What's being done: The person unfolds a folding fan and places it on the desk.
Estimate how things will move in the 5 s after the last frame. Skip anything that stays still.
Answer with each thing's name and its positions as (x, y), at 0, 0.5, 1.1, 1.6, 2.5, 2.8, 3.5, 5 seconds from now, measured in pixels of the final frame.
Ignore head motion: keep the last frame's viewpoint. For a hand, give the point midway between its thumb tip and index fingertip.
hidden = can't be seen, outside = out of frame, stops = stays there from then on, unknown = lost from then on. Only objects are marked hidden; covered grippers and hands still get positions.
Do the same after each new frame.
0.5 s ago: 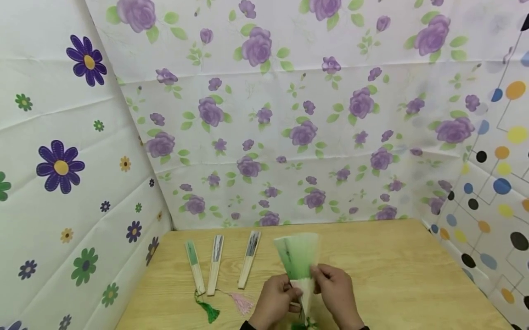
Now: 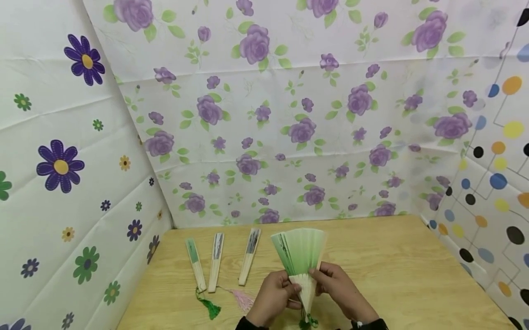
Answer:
green folding fan with black branch painting: (301, 266) (303, 264) (307, 262) (303, 254) (306, 249) (308, 249) (308, 245) (316, 237)
left hand: (297, 280) (297, 280) (291, 280) (285, 271) (284, 265) (286, 267) (285, 266) (290, 262)
right hand: (305, 269) (309, 277) (310, 279) (309, 276) (309, 275) (312, 273) (314, 270) (326, 262)

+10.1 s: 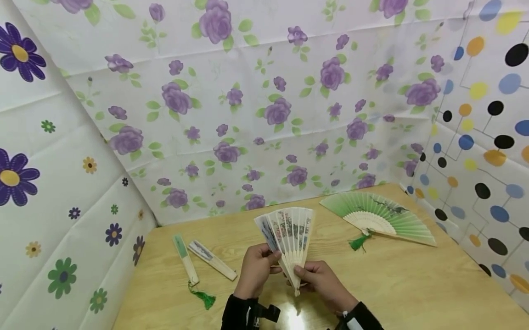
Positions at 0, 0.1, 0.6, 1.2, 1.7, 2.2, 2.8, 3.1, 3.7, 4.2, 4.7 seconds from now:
white folding fan with dark floral painting: (289, 246) (290, 245) (294, 241) (301, 240) (310, 239) (312, 237) (310, 242) (312, 242) (311, 239) (307, 234) (307, 232)
right hand: (288, 267) (289, 267) (294, 263) (303, 262) (312, 260) (316, 255) (316, 264) (318, 267) (320, 263) stops

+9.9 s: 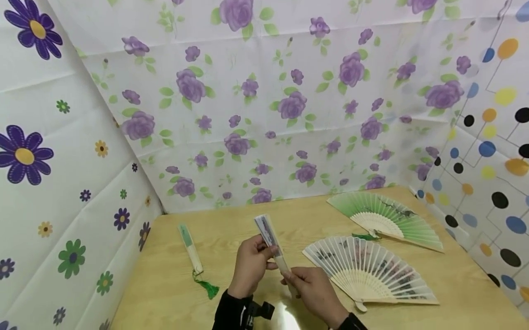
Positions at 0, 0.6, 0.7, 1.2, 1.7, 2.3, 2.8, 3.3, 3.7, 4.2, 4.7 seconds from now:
white folding fan with red blossoms and pink tassel: (276, 255) (284, 247) (287, 245) (292, 254) (297, 245) (301, 252) (301, 252) (302, 249) (307, 244) stops
left hand: (274, 242) (279, 240) (279, 240) (283, 248) (282, 246) (285, 250) (279, 247) (275, 247) stops
right hand: (280, 275) (289, 267) (291, 264) (293, 278) (300, 265) (303, 279) (303, 275) (304, 276) (309, 273) stops

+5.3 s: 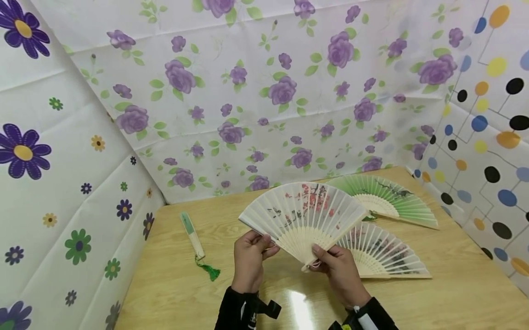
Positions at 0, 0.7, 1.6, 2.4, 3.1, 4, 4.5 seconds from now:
white folding fan with red blossoms and pink tassel: (303, 222) (305, 220) (305, 214) (310, 215) (303, 256) (315, 315) (321, 309)
right hand: (308, 249) (311, 246) (313, 242) (320, 246) (323, 292) outside outside

